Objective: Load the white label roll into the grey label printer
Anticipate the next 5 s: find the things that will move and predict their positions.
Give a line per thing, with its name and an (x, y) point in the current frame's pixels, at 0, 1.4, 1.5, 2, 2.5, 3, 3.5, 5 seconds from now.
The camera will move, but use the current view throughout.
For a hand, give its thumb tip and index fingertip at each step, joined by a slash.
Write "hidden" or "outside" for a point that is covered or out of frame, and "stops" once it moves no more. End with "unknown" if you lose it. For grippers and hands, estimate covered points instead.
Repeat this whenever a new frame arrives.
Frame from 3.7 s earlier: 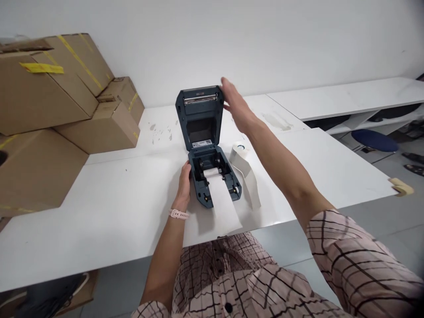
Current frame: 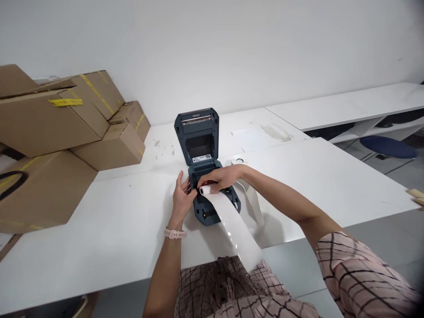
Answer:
grey label printer: (208, 177) (208, 176) (208, 176) (208, 175) (207, 172) (207, 174) (207, 176) (212, 187)
wide white label roll: (237, 163) (238, 161) (232, 157) (208, 180) stops
small narrow paper roll: (207, 190) hidden hidden hidden (264, 182) stops
left hand: (197, 189)/(182, 171) (196, 188)/(182, 171) (196, 188)/(182, 171) (196, 189)/(182, 171) (196, 189)/(183, 171) (196, 187)/(186, 172) (193, 184)/(187, 173) (204, 211)/(185, 200)
right hand: (213, 192)/(200, 190) (235, 163)/(229, 152) (230, 165)/(221, 151) (206, 195)/(200, 180) (213, 221)/(199, 200) (217, 242)/(203, 205) (223, 118)/(215, 111) (229, 196)/(232, 177)

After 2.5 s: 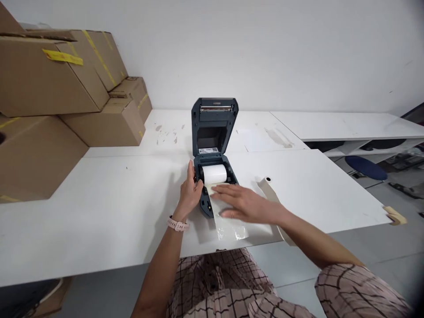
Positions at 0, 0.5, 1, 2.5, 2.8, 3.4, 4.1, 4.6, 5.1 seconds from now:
grey label printer: (215, 164) (215, 166) (215, 168) (220, 180) (220, 181) (221, 181) (225, 184) (229, 176) (216, 169)
left hand: (202, 180)/(189, 160) (202, 178)/(192, 161) (200, 174)/(193, 162) (212, 203)/(189, 190) (219, 195)/(193, 183) (234, 227)/(225, 235) (212, 205)/(195, 189) (198, 192)/(196, 173) (205, 179)/(195, 167)
right hand: (219, 214)/(207, 192) (220, 235)/(211, 197) (251, 109)/(239, 101) (239, 191)/(239, 173) (239, 191)/(239, 174) (240, 191)/(240, 174) (245, 198)/(244, 181) (260, 185)/(250, 167) (228, 113)/(233, 100)

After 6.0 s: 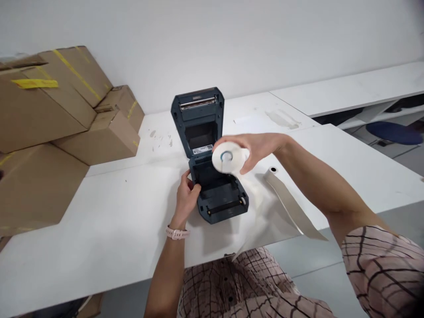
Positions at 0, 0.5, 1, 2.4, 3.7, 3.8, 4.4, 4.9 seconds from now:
grey label printer: (212, 172) (206, 169) (210, 169) (211, 169) (217, 174) (217, 181) stops
wide white label roll: (229, 158) (243, 152) stops
small narrow paper roll: (272, 173) (272, 173) (279, 172) (214, 180) stops
left hand: (198, 184)/(192, 170) (200, 183)/(191, 169) (200, 184)/(192, 169) (206, 182)/(197, 169) (177, 177)/(183, 165) (190, 186)/(186, 169) (218, 203)/(202, 186) (233, 228)/(226, 246)
right hand: (239, 175)/(214, 153) (249, 159)/(240, 141) (284, 178)/(267, 173) (221, 213)/(208, 208) (243, 150)/(223, 144) (240, 178)/(233, 158) (237, 193)/(239, 172) (238, 193)/(243, 171)

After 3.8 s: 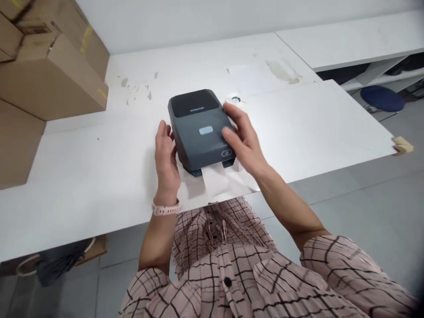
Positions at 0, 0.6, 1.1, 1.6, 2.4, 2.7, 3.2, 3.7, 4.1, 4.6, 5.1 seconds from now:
grey label printer: (201, 131) (203, 132) (203, 134) (203, 133) (195, 123) (197, 125) (195, 125) (195, 128) (195, 124) stops
wide white label roll: (235, 102) (235, 102) (235, 102) (235, 102) (235, 102) (235, 102) (235, 102) (235, 102) (235, 102) (205, 116) (195, 130)
small narrow paper roll: (199, 136) (199, 136) (199, 136) (199, 136) (199, 136) (197, 135) (231, 127) (259, 126) stops
left hand: (167, 134)/(164, 118) (201, 154)/(184, 139) (216, 178)/(209, 195) (180, 162)/(172, 146) (191, 136)/(173, 116) (186, 138)/(168, 116) (183, 138)/(163, 116) (183, 136)/(162, 117) (184, 136)/(163, 116) (183, 138)/(164, 114) (182, 138)/(167, 114)
right hand: (227, 123)/(221, 102) (223, 145)/(227, 125) (224, 145)/(231, 122) (209, 160)/(204, 145) outside (194, 113)/(184, 119) (238, 135)/(216, 126) (261, 132)/(255, 124) (246, 113)/(235, 93) (213, 131)/(195, 115) (195, 142)/(182, 125)

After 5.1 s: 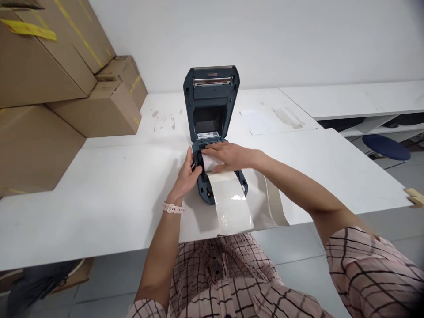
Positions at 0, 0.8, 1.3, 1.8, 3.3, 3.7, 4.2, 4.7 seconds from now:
grey label printer: (215, 155) (214, 154) (214, 155) (216, 153) (220, 166) (224, 164) (223, 166) (217, 156)
left hand: (200, 165)/(190, 145) (205, 164)/(196, 146) (211, 169)/(195, 147) (197, 157)/(189, 146) (230, 211)/(230, 213) (197, 194)/(194, 185) (205, 195)/(192, 174) (197, 157)/(190, 150)
right hand: (212, 171)/(202, 155) (220, 218)/(210, 180) (249, 99)/(246, 79) unknown

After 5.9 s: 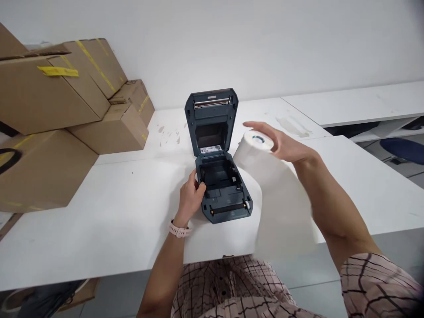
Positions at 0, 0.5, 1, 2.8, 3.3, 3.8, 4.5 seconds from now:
grey label printer: (218, 171) (217, 171) (216, 169) (216, 171) (217, 169) (216, 171) (222, 182)
small narrow paper roll: (278, 177) (278, 177) (285, 175) (218, 180) (218, 180) (218, 180) hidden
left hand: (202, 183)/(199, 169) (202, 182)/(197, 169) (202, 182)/(198, 169) (212, 180)/(202, 166) (212, 179)/(201, 166) (210, 178)/(201, 166) (215, 194)/(203, 177)
right hand: (255, 162)/(241, 127) (264, 160)/(259, 142) (288, 191)/(259, 180) unknown

